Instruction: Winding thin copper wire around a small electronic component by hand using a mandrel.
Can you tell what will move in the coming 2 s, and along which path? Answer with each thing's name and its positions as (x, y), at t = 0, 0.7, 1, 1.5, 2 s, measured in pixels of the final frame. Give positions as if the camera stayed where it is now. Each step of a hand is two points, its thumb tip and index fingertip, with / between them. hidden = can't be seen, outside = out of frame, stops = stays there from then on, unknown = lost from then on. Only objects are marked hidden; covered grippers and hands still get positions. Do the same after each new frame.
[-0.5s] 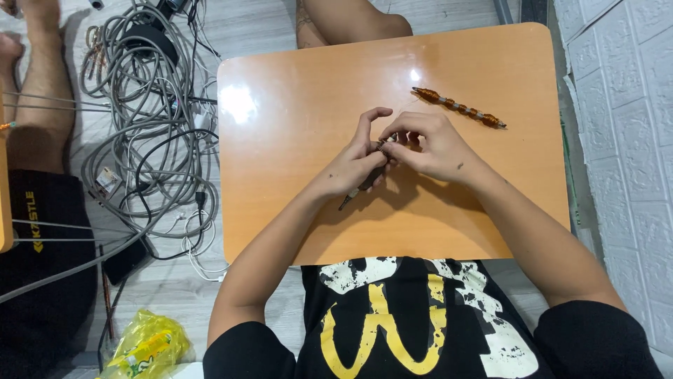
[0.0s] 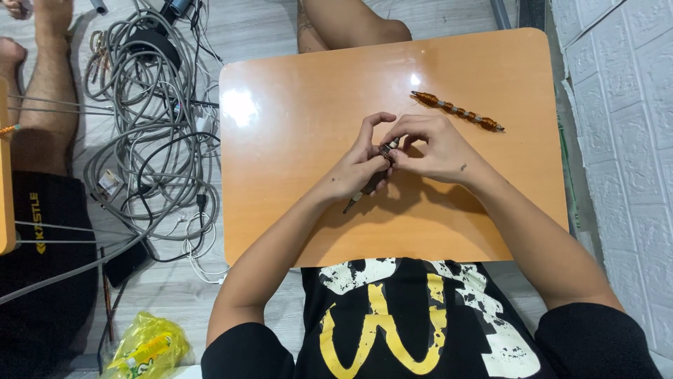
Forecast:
dark brown mandrel tool with small component on its tip: (372, 178) (373, 170) (366, 153) (362, 155) (360, 159)
left hand: (380, 163)/(390, 117) (380, 154)/(385, 109) (366, 138)/(370, 99) (364, 134)/(370, 116) (364, 141)/(376, 123)
right hand: (391, 155)/(386, 144) (400, 147)/(391, 130) (386, 160)/(390, 147) (389, 144)/(381, 138) (392, 139)/(387, 137)

